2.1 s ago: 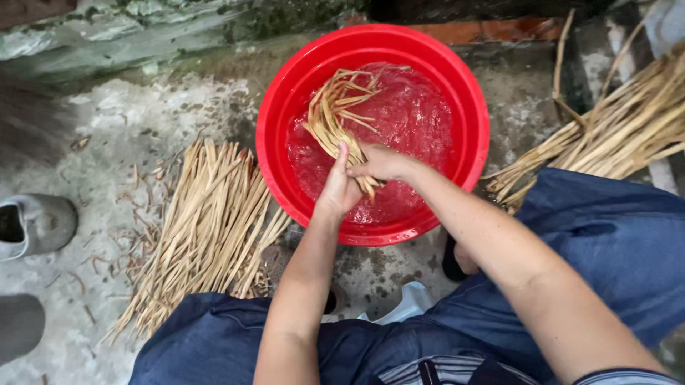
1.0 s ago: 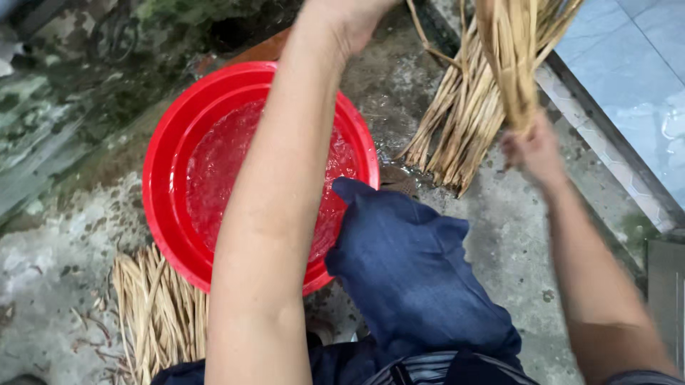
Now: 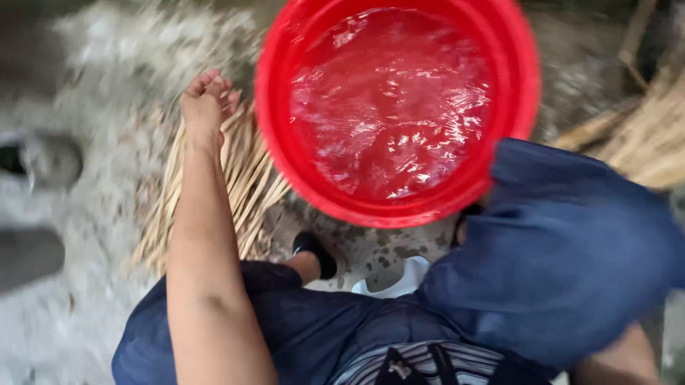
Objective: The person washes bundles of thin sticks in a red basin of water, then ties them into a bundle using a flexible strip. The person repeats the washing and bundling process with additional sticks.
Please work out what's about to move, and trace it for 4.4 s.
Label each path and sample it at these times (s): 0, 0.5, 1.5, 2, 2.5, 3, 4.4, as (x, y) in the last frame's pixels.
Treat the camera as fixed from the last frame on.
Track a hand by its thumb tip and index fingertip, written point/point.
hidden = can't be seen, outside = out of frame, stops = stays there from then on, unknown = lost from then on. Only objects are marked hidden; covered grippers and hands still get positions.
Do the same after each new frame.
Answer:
small bunch of tan stalks: hidden hidden (210, 172) (192, 60) (354, 64) (348, 61) (356, 71)
left hand: (226, 78)/(228, 75) (257, 202)/(232, 176) (234, 177)/(215, 165) (255, 92)/(270, 75) (372, 134)/(357, 129) (380, 121)/(388, 118) (388, 119)/(384, 121)
right hand: (558, 168)/(594, 148) (522, 105)/(517, 81) (491, 109)/(475, 89) (395, 52)/(386, 31) (416, 97)/(417, 99) (367, 116)/(369, 113) (385, 100)/(386, 108)

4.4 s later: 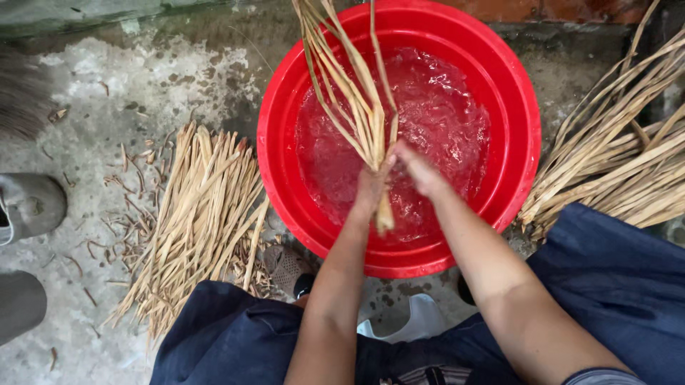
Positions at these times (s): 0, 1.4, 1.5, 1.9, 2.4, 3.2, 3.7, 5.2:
small bunch of tan stalks: (359, 112) (387, 151) (391, 153) (426, 198) (383, 192) (378, 199) (394, 205) (386, 123)
left hand: (392, 160)/(387, 160) (392, 151)/(403, 147) (393, 157)/(396, 154) (438, 204)/(435, 198) (374, 135)/(393, 134) (373, 155)/(380, 158) (403, 164)/(408, 169) (389, 180)/(389, 181)
right hand: (390, 142)/(390, 148) (383, 155)/(389, 147) (398, 138)/(405, 133) (390, 158)/(397, 147) (372, 128)/(377, 113) (356, 153)/(356, 154) (457, 113)/(430, 124) (387, 192)/(388, 183)

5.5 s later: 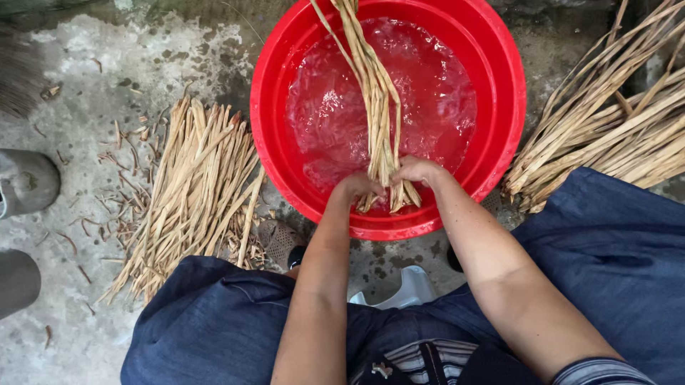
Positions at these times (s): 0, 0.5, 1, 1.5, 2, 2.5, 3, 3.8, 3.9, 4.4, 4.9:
small bunch of tan stalks: (378, 96) (383, 100) (387, 99) (387, 87) (385, 88) (350, 87) (404, 106) (401, 104) (389, 94) (388, 106) (346, 102)
left hand: (390, 189)/(388, 187) (384, 160)/(376, 159) (385, 177)/(380, 179) (390, 144)/(401, 169) (393, 170)/(388, 183) (331, 152)/(335, 147) (396, 162)/(389, 162) (390, 161)/(379, 157) (379, 154)/(373, 138) (401, 177)/(397, 179) (346, 162)/(349, 175)
right hand: (387, 182)/(387, 172) (381, 181)/(376, 168) (384, 159)/(387, 155) (377, 135)/(371, 160) (382, 109)/(381, 102) (383, 73)/(355, 92) (417, 44)/(402, 59) (432, 47)/(415, 75) (447, 34)/(417, 67) (373, 80)/(370, 80) (323, 140)/(317, 140)

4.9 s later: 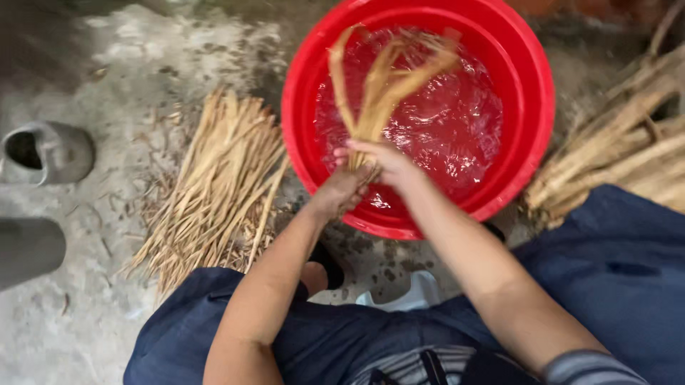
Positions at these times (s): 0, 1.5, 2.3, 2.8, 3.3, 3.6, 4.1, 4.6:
small bunch of tan stalks: (375, 107) (397, 97) (452, 108) (491, 95) outside (633, 160) hidden hidden
large bundle of tan stalks: (621, 150) (621, 150) (621, 150) (621, 150) (621, 150) (621, 150) (639, 174) (630, 176)
left hand: (368, 164)/(370, 178) (376, 151)/(363, 158) (470, 136)/(486, 148) (460, 16)/(469, 27) unknown
right hand: (350, 141)/(343, 141) (406, 139)/(406, 140) (474, 138)/(485, 140) (527, 138)/(537, 118) (659, 192)/(678, 192) (565, 195)/(599, 199) (607, 232)/(609, 231) (598, 233)/(604, 236)

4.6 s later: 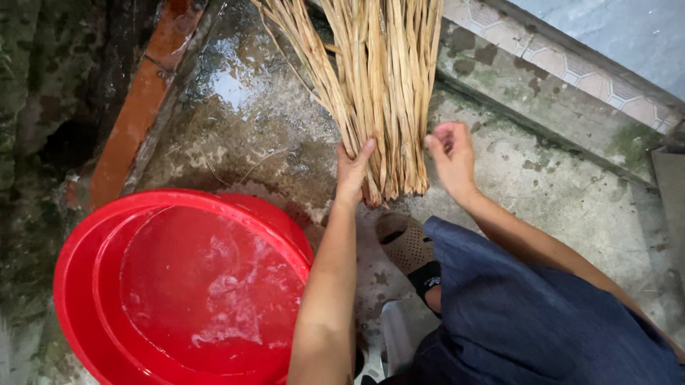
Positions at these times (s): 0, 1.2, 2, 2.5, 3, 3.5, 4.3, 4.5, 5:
large bundle of tan stalks: (377, 75) (375, 80) (382, 88) (385, 87) (380, 83) (375, 79) (375, 81) stops
flexible tan tying strip: hidden (496, 76) (457, 47) (467, 71) (475, 81) (479, 126) (362, 150) (351, 134) (350, 136)
left hand: (372, 137)/(352, 128) (368, 139)/(358, 138) (363, 134)/(365, 138) (369, 134)/(360, 140) (377, 134)/(361, 136) (338, 142)/(333, 139) (371, 146)/(366, 134) (348, 166)/(333, 155) (342, 180)/(361, 160)
right hand: (422, 137)/(430, 128) (452, 117)/(448, 112) (408, 106)/(395, 109) (396, 108)/(379, 112) (417, 101)/(405, 96) (462, 119)/(456, 117) (370, 154)/(361, 133) (357, 145)/(360, 139) (355, 145)/(353, 136)

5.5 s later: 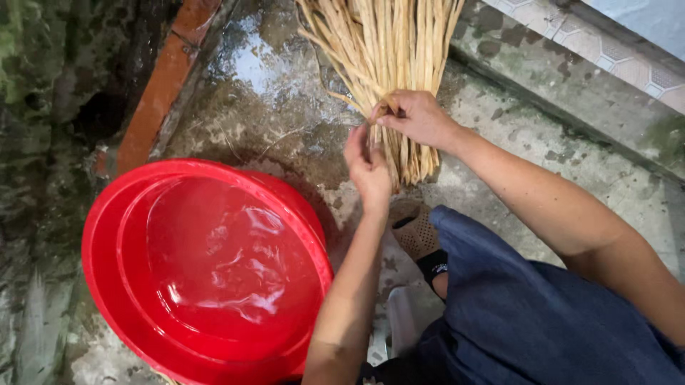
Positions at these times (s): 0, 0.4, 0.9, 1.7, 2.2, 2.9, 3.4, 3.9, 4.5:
large bundle of tan stalks: (394, 53) (394, 62) (393, 62) (391, 51) (380, 37) (304, 106) (256, 196) (260, 188) (266, 189)
flexible tan tying strip: (383, 104) (379, 105) (380, 105) (368, 107) (371, 94) (247, 210) (244, 230) (256, 224) (260, 217)
left hand: (377, 147)/(364, 130) (367, 164)/(370, 157) (372, 159)/(368, 159) (411, 132)/(356, 115) (381, 130)/(348, 109) (225, 199)/(205, 203) (223, 229)/(226, 234) (232, 223)/(234, 227) (232, 216)/(234, 218)
right hand: (378, 123)/(377, 121) (371, 123)/(369, 121) (370, 121)/(370, 119) (373, 128)/(376, 123) (356, 120)/(365, 125) (168, 204)/(167, 197) (257, 288)/(251, 278) (292, 283)/(290, 277) (303, 286)/(292, 285)

